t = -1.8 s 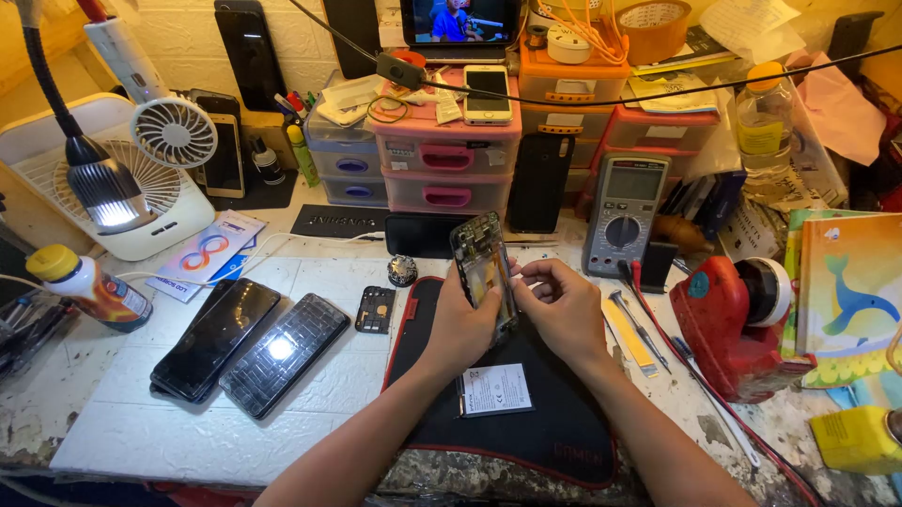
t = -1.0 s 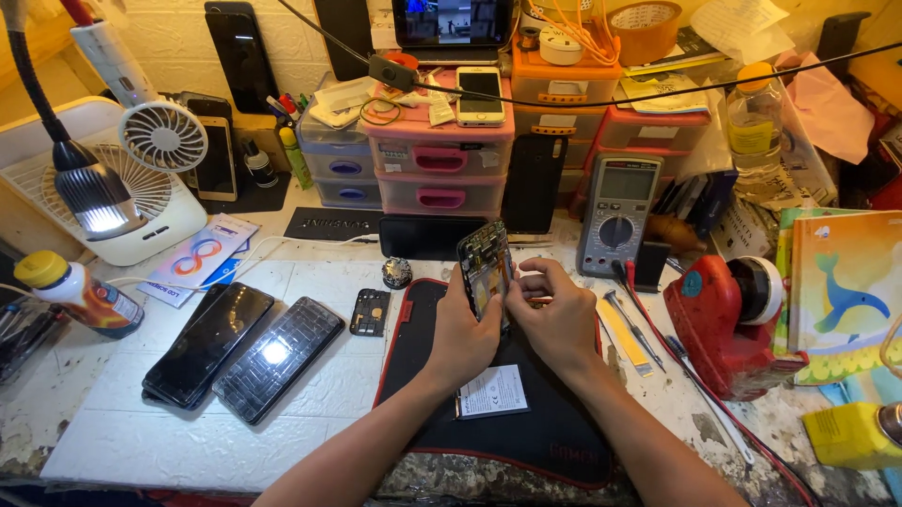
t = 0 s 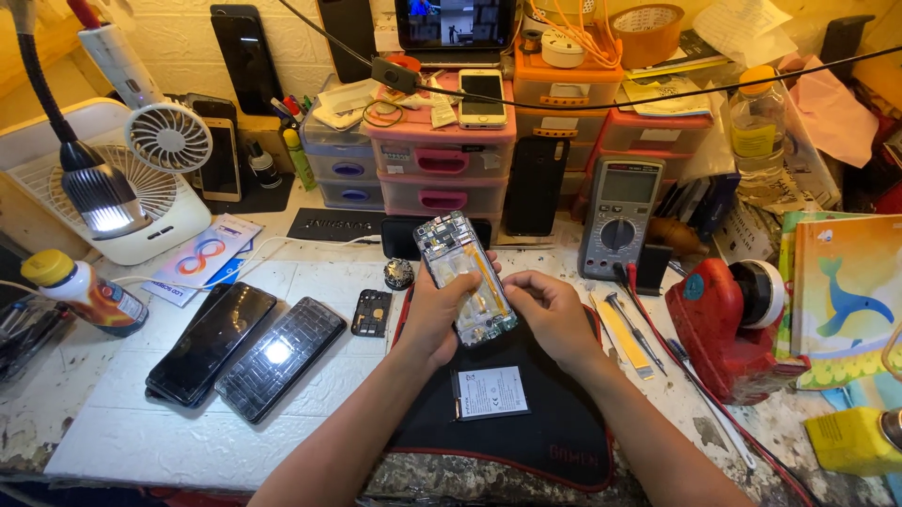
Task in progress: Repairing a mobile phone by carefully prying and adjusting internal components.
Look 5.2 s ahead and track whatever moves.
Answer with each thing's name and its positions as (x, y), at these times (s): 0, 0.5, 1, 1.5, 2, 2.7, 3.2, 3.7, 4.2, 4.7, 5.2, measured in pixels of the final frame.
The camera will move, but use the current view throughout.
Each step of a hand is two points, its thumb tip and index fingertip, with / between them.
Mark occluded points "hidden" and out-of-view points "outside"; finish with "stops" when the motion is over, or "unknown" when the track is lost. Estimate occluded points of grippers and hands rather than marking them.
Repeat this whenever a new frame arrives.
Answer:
left hand: (481, 276)/(463, 245) (484, 270)/(466, 240) (485, 273)/(470, 248) (485, 276)/(465, 250) (488, 273)/(468, 247) (480, 275)/(462, 255) (481, 275)/(464, 255) (481, 272)/(462, 249) (512, 273)/(444, 239) (487, 278)/(460, 256) (494, 282)/(462, 254)
right hand: (505, 288)/(498, 285) (504, 293)/(499, 282) (498, 300)/(497, 290) (498, 304)/(496, 298) (500, 300)/(495, 290) (491, 309)/(487, 303) (491, 310)/(488, 303) (490, 305)/(486, 294) (495, 291)/(492, 281) (487, 300)/(483, 293) (486, 300)/(483, 291)

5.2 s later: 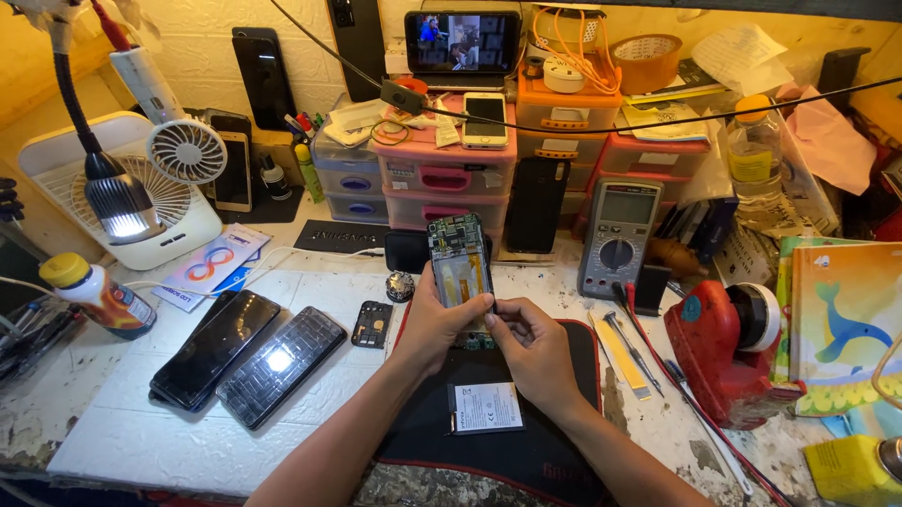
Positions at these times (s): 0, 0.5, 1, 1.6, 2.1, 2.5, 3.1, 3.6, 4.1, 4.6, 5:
opened smartphone with exposed circuit board: (461, 280) (458, 283) (462, 284) (458, 283) (463, 286) (465, 283) (459, 283) (461, 281) (384, 241) (397, 243) (396, 246)
left hand: (492, 297)/(463, 268) (485, 289)/(463, 273) (485, 293)/(468, 265) (481, 289)/(465, 262) (482, 289)/(470, 269) (487, 295)/(470, 271) (481, 283)/(464, 270) (487, 289)/(466, 270) (399, 243)/(388, 232) (412, 248)/(403, 232) (406, 252)/(400, 238)
right hand: (484, 314)/(482, 305) (478, 321)/(478, 313) (486, 327)/(486, 314) (482, 330)/(482, 314) (482, 332)/(486, 319) (481, 321)/(485, 320) (475, 328)/(481, 321) (481, 319)/(485, 313) (575, 265)/(552, 276) (532, 285)/(528, 298) (534, 286)/(531, 298)

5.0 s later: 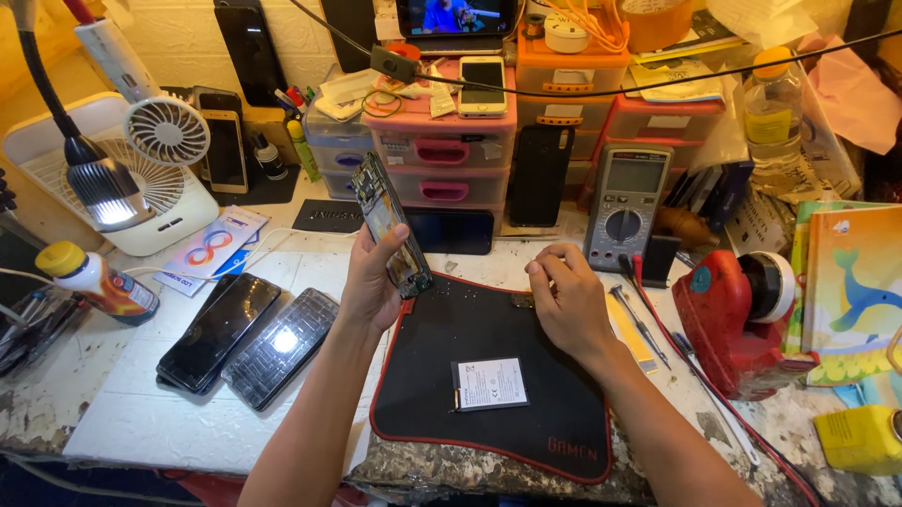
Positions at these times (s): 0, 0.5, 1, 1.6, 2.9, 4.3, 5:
opened smartphone with exposed circuit board: (392, 225) (395, 229) (397, 235) (429, 251) (466, 277) (479, 283) (476, 301)
left hand: (402, 231)/(396, 217) (404, 233)/(401, 217) (412, 240)/(404, 217) (453, 258)/(435, 242) (466, 275)/(460, 263) (273, 99)/(272, 104) (309, 102)/(305, 94)
right hand: (536, 263)/(533, 275) (527, 270)/(527, 279) (539, 268)/(541, 271) (630, 285)/(624, 285) (507, 309)/(502, 304) (500, 323)/(511, 317) (496, 333)/(507, 329)

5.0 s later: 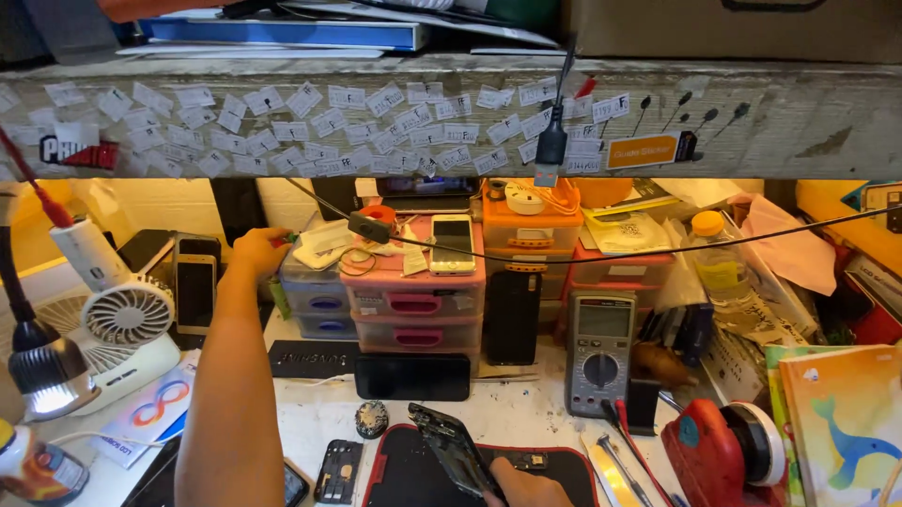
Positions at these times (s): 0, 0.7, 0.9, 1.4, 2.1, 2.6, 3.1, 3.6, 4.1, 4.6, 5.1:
opened smartphone with exposed circuit board: (458, 453) (446, 458) (452, 446) (498, 403) (493, 433) (502, 444) (498, 448) stops
green plastic pry tool: (287, 238) (254, 242) (268, 274) (408, 382) (440, 439) (449, 449) (446, 463) (452, 469) stops
left hand: (292, 243)/(290, 235) (231, 230)/(238, 219) (254, 266)/(255, 251) (423, 369)/(435, 357) (482, 431)/(485, 433) (491, 442)/(495, 443) (497, 431)/(492, 468) (488, 445)/(501, 433) (482, 439)/(496, 429) (485, 443)/(502, 431) (487, 446)/(504, 435)
right hand: (483, 494)/(494, 488) (479, 493)/(474, 478) (489, 475)/(491, 470) (523, 440)/(530, 452) (518, 435)/(526, 472) (524, 435)/(536, 470) (555, 423)/(509, 448) (534, 454)/(501, 457) (528, 455)/(527, 478) (528, 452)/(524, 481) (526, 456)/(520, 481)

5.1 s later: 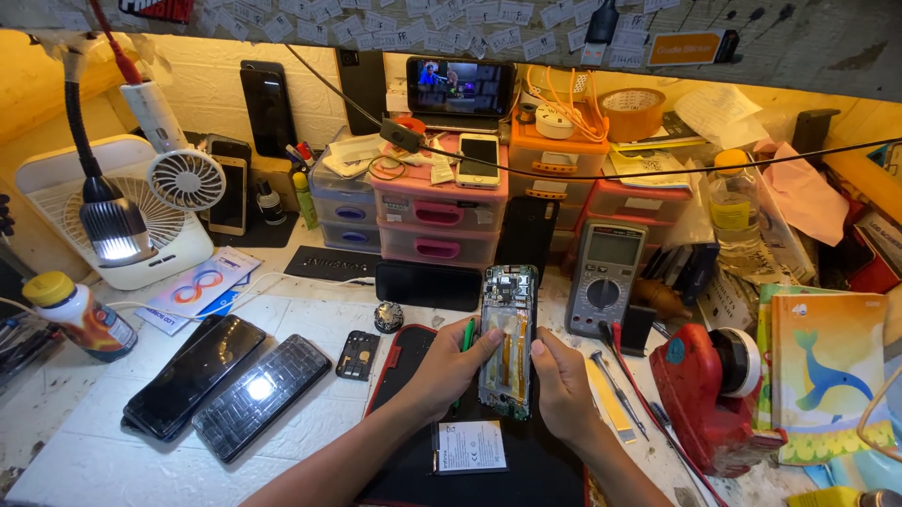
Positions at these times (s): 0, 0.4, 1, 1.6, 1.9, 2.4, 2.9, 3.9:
opened smartphone with exposed circuit board: (507, 341) (507, 341) (507, 340) (498, 316) (576, 283) (588, 285) (579, 288) (557, 295)
green plastic pry tool: (467, 351) (466, 350) (466, 351) (455, 347) (431, 322) (437, 309) (447, 293) (461, 289)
left hand: (499, 334)/(514, 329) (498, 332)/(513, 331) (498, 333)/(513, 329) (487, 319)/(495, 317) (432, 282)/(449, 292) (450, 322)/(452, 287) (451, 296)/(461, 267) (464, 315)/(476, 282)
right hand: (533, 345)/(524, 367) (533, 345)/(525, 368) (532, 346)/(518, 364) (510, 342)/(498, 330) (579, 309)/(574, 294) (593, 310)/(594, 288) (587, 312)/(586, 289) (563, 313)/(557, 299)

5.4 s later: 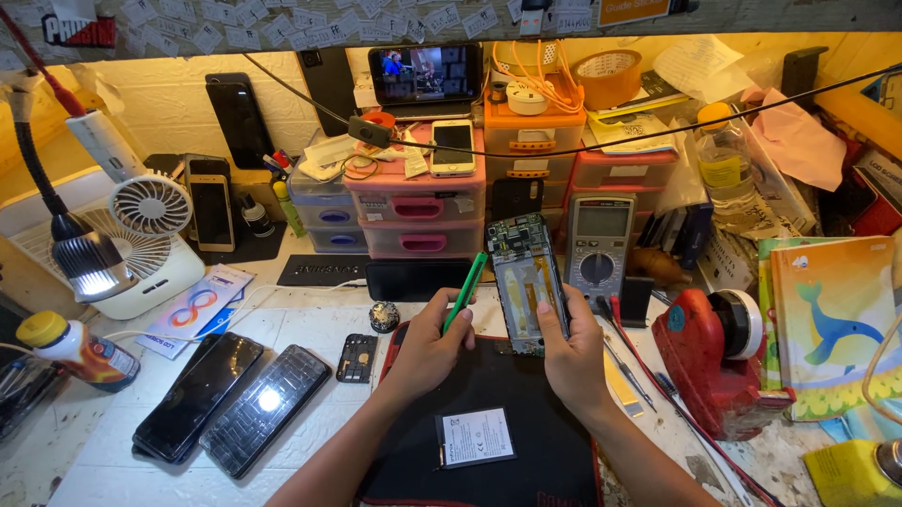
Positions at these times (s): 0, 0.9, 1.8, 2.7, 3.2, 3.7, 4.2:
opened smartphone with exposed circuit board: (527, 284) (518, 278) (513, 288) (505, 296) (497, 305) (493, 305) (515, 323)
green plastic pry tool: (462, 297) (477, 314) (467, 306) (471, 315) (492, 335) (489, 329) (473, 326)
left hand: (467, 312)/(477, 305) (479, 321)/(491, 311) (476, 322)/(488, 297) (478, 320)/(492, 315) (500, 340)/(501, 325) (496, 336)/(494, 318) (480, 328)/(480, 298)
right hand: (537, 298)/(526, 288) (531, 300)/(527, 287) (523, 305)/(521, 293) (519, 309)/(519, 299) (516, 316)/(512, 307) (516, 317)/(510, 306) (524, 311)/(537, 297)

